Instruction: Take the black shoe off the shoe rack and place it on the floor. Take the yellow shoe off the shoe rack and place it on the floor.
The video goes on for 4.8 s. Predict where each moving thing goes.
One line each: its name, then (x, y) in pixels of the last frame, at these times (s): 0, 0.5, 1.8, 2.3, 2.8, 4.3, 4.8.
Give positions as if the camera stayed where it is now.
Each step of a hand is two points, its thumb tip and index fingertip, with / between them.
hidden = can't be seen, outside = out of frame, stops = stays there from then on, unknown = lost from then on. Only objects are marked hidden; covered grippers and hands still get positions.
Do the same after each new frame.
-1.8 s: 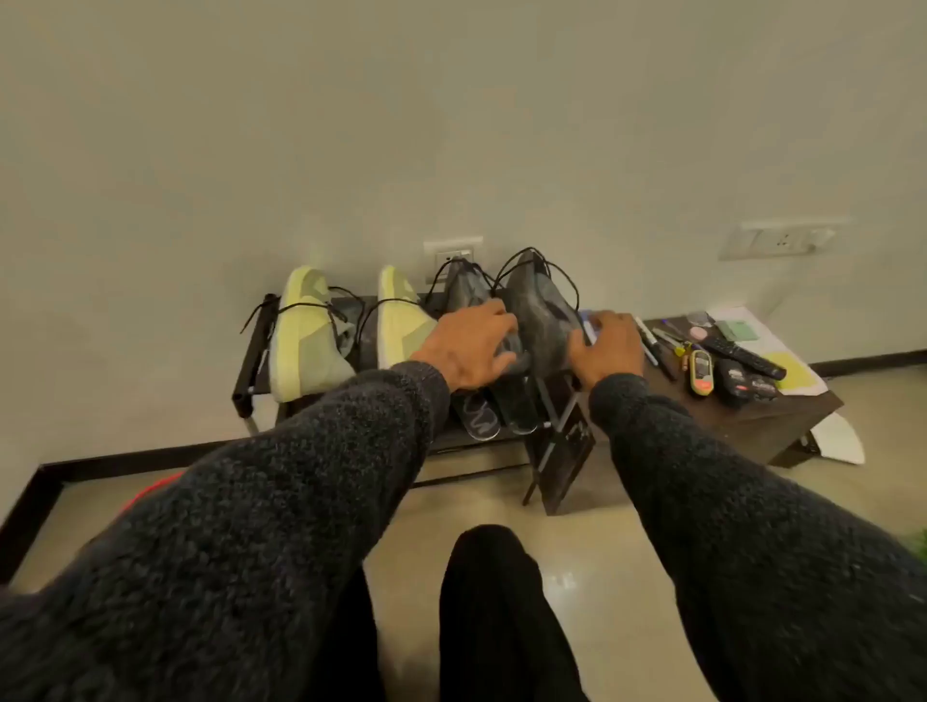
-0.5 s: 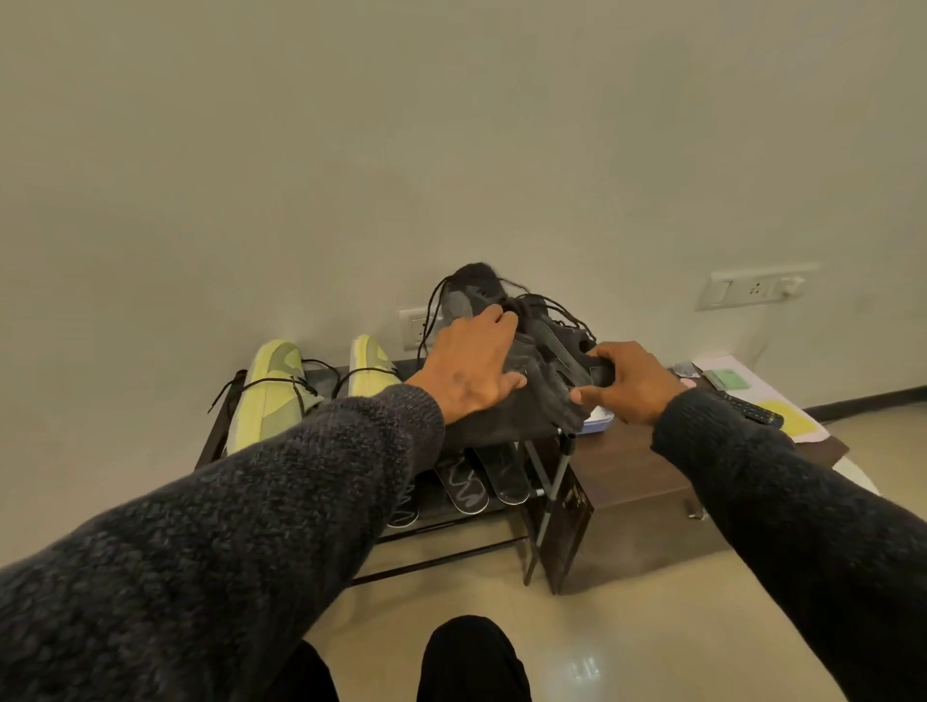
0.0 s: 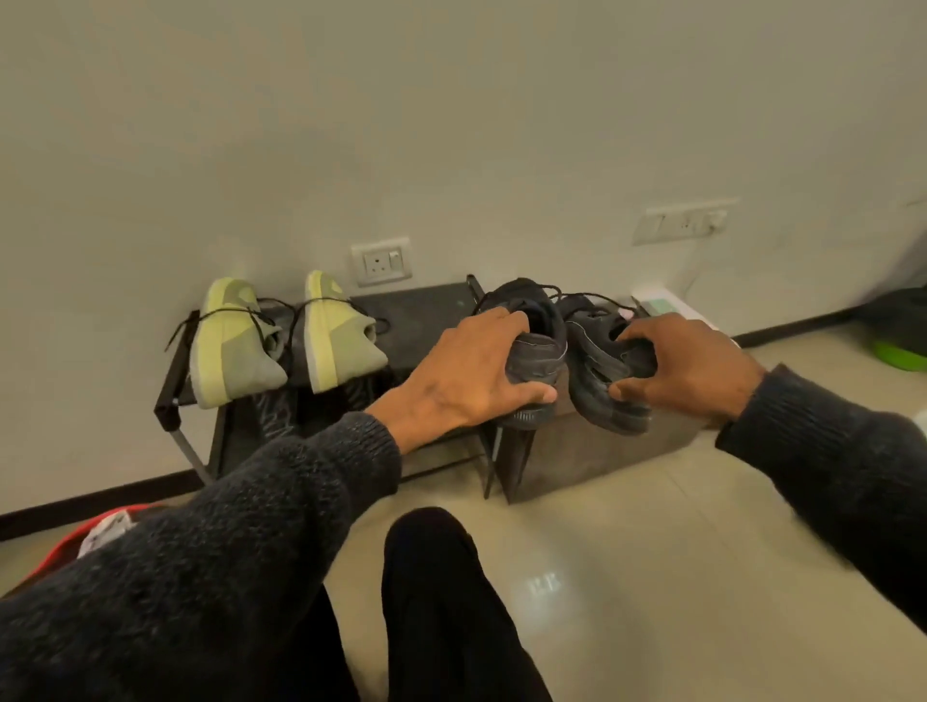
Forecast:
black shoe: (526, 350) (520, 498) (504, 531) (480, 524) stops
black shoe: (605, 365) (592, 511) (544, 530) (534, 509) stops
yellow and grey sneaker: (232, 344) (232, 344) (232, 344) (232, 344) (232, 344) (48, 381) outside
yellow and grey sneaker: (338, 336) (338, 336) (338, 336) (338, 336) (338, 336) (147, 327) outside
left hand: (557, 392)/(526, 352) (534, 499)/(525, 482) (512, 573)/(508, 564) (521, 487)/(502, 495) (349, 363)/(319, 382) (38, 428)/(15, 421) outside
right hand: (608, 392)/(612, 352) (595, 533)/(596, 491) (538, 603)/(541, 593) (517, 544)/(514, 539) (395, 370)/(401, 366) (160, 391)/(158, 355) (83, 646)/(45, 617)

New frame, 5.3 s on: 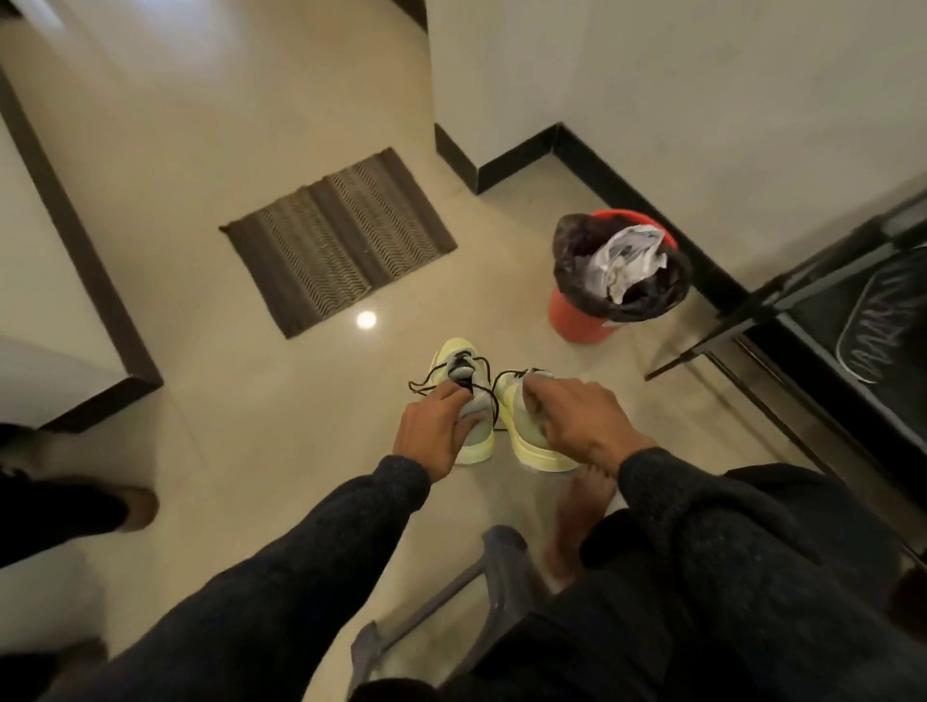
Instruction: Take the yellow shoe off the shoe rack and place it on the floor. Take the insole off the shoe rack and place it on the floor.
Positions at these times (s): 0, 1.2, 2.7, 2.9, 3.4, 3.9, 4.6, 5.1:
yellow and grey sneaker: (462, 398) (435, 433) hidden hidden hidden hidden (437, 424) (437, 424)
yellow and grey sneaker: (533, 423) (482, 424) hidden hidden (503, 417) stops
black insole with white zigzag marks: hidden hidden outside outside outside outside (813, 525) (738, 514)
plain black insole: hidden hidden outside outside outside outside outside (836, 603)
left hand: (481, 406)/(470, 410) (473, 458)/(468, 457) outside outside outside (881, 651)/(889, 644) (764, 596)/(760, 588) (716, 546)/(712, 544)
right hand: (548, 417)/(537, 404) (483, 459)/(477, 443) outside outside outside outside (808, 665)/(795, 644) (757, 618)/(763, 611)

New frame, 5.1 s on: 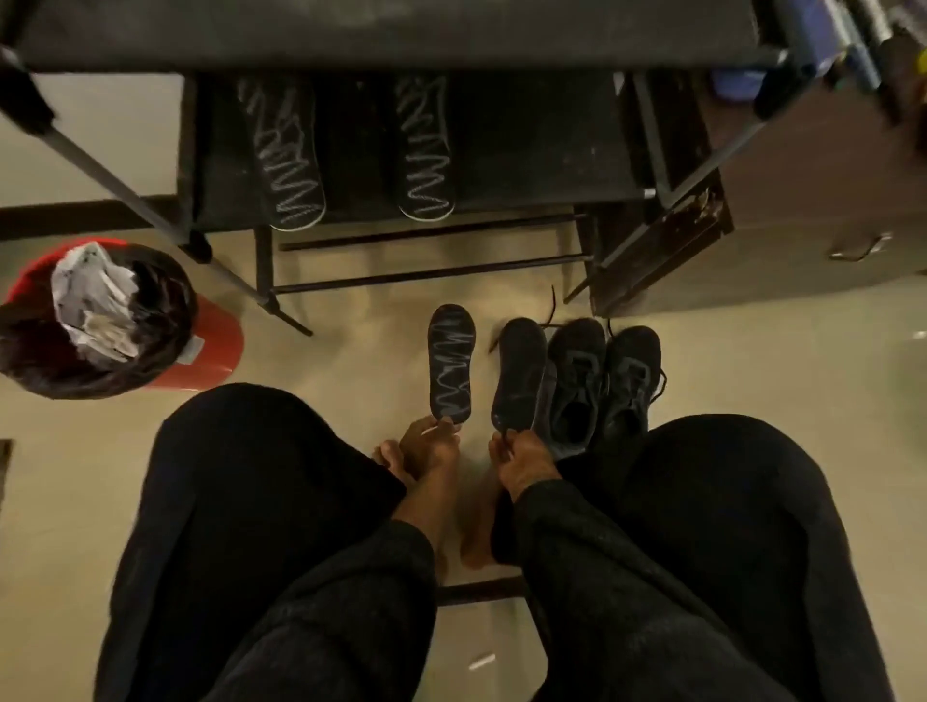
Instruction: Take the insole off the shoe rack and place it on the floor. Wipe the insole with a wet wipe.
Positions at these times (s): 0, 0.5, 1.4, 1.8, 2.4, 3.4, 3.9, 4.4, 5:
black insole with white zigzag marks: (450, 363) (468, 352) (467, 338) stops
plain black insole: (519, 375) (515, 357) (484, 361) stops
black insole with white zigzag marks: (284, 152) (284, 152) (284, 159) (265, 200) (84, 347) (234, 449) (292, 401) (294, 387) (294, 387)
black insole with white zigzag marks: (423, 148) (423, 148) (418, 156) (426, 181) (381, 279) (349, 386) (366, 373) (355, 343) (355, 343)
left hand: (447, 419)/(447, 418) (459, 411)/(460, 414) (283, 226)/(296, 223) (241, 258)/(245, 255) outside (245, 531)/(239, 532) (294, 453)/(296, 446) (268, 399)/(280, 399) (412, 147)/(418, 139)
right hand: (510, 435)/(505, 428) (510, 422)/(505, 417) (416, 221)/(423, 220) (428, 278)/(435, 266) (361, 674)/(343, 641) (326, 476)/(314, 480) (350, 409)/(357, 415) (273, 374)/(294, 374) (498, 181)/(473, 185)

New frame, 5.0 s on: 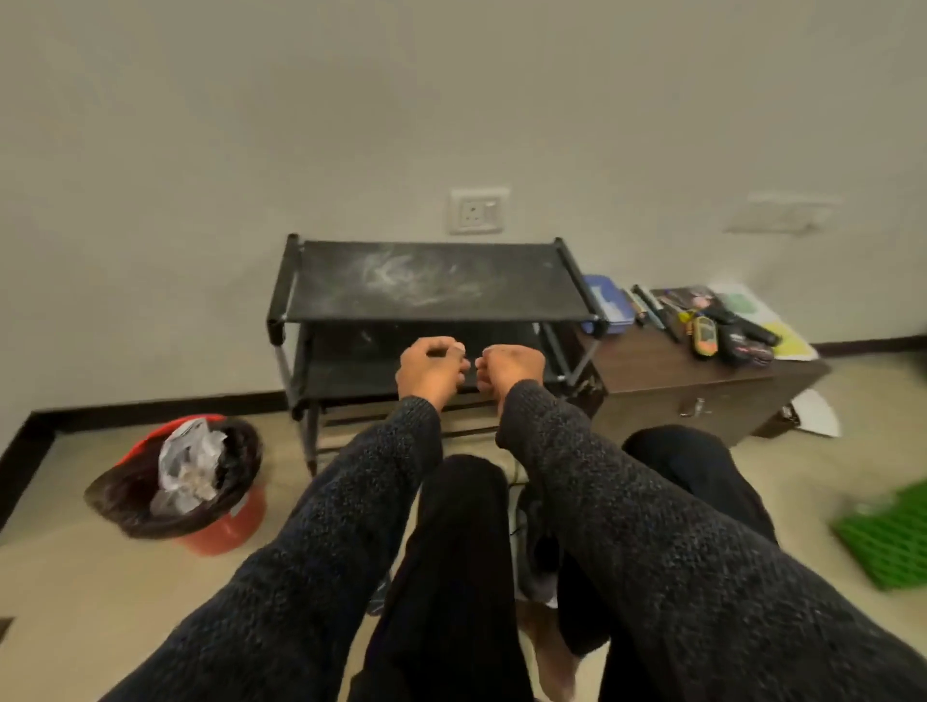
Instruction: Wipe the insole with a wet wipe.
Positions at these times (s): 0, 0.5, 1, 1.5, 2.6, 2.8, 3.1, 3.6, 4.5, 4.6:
white wet wipe: (607, 305) (607, 305) (607, 305) (595, 307) (607, 294) (622, 273) (652, 290) (589, 446) (564, 424) (563, 418)
left hand: (457, 346)/(458, 344) (612, 348)/(608, 343) (639, 340)/(631, 339) (622, 363)/(622, 372) (626, 349)/(631, 353) (639, 339)/(644, 345) (631, 318)/(635, 344) (572, 439)/(567, 429) (553, 424)/(555, 420) (553, 418)/(553, 414)
right hand: (485, 360)/(475, 362) (635, 353)/(634, 349) (611, 301)/(611, 300) (575, 308)/(581, 310) (601, 276)/(598, 280) (628, 266)/(622, 266) (668, 281)/(650, 279) (588, 440)/(591, 426) (575, 434)/(585, 422) (574, 439)/(581, 436)

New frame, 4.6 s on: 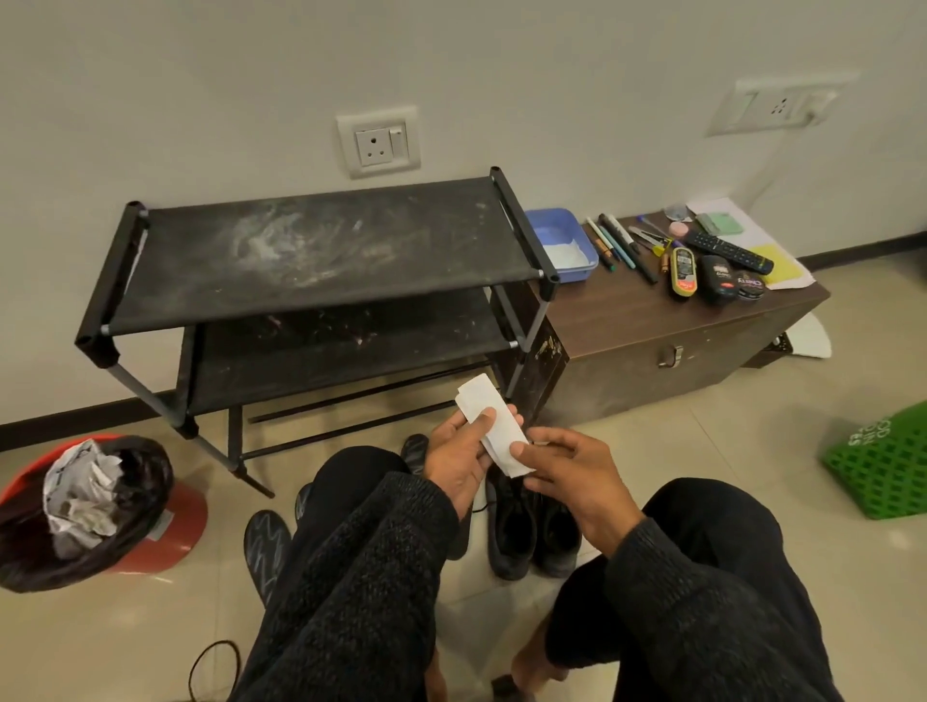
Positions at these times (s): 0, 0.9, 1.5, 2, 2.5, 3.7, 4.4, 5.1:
plain black insole: (458, 536) (458, 536) (458, 536) (458, 536) (451, 508) (562, 417) (592, 377) (589, 394)
white wet wipe: (495, 424) (526, 441) (521, 455) (523, 426) (506, 451) (636, 401) (632, 319) (653, 313)
left hand: (491, 415)/(494, 405) (489, 465)/(506, 421) (518, 458)/(517, 442) (475, 447)/(483, 459) (458, 530)/(433, 528) (611, 462)/(588, 470) (599, 323)/(596, 316) (606, 334)/(599, 307)
right hand: (514, 444)/(527, 433) (535, 443)/(544, 432) (524, 451)/(524, 436) (524, 425)/(532, 420) (508, 451)/(513, 441) (629, 407)/(646, 389) (635, 320)/(641, 306) (655, 315)/(660, 300)

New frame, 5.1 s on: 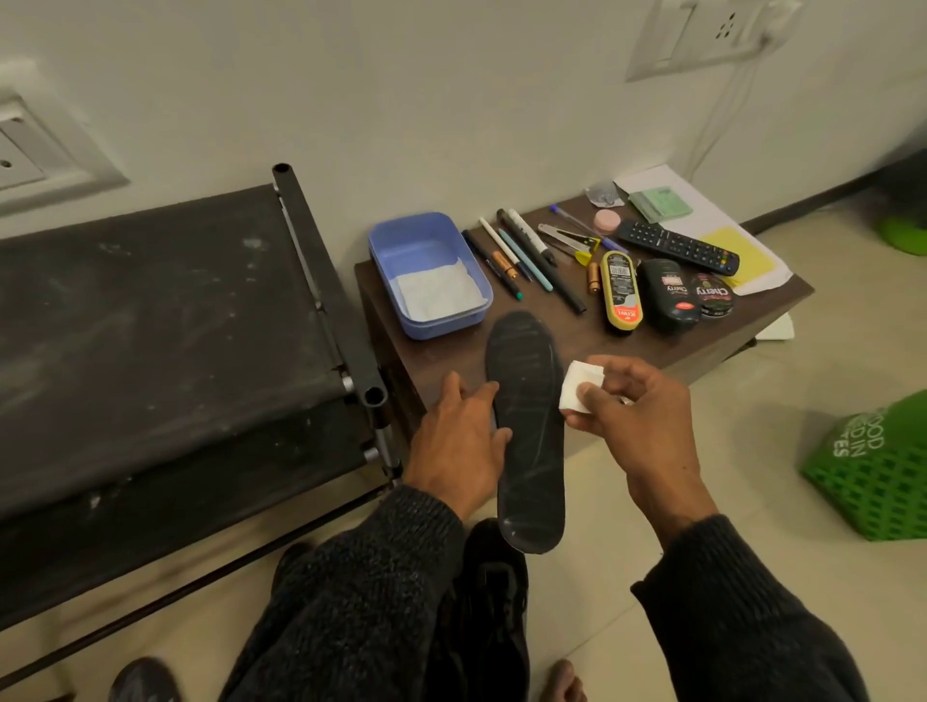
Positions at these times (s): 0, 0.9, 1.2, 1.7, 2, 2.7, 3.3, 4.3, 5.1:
white wet wipe: (581, 386) (528, 310) (508, 318) (522, 308) (500, 346) (551, 338) (533, 314) (518, 353) (500, 350)
left hand: (512, 426)/(499, 376) (505, 416)/(492, 359) (502, 418)/(492, 361) (503, 415)/(490, 360) (504, 415)/(491, 359) (492, 408)/(492, 359) (500, 406)/(490, 359) (498, 406)/(489, 359) (495, 409)/(480, 394)
right hand: (585, 387)/(590, 360) (523, 309)/(523, 289) (502, 318)/(500, 313) (520, 311)/(512, 299) (497, 348)/(487, 341) (550, 344)/(536, 335) (534, 324)/(519, 309) (526, 362)/(505, 348) (507, 359)/(486, 352)

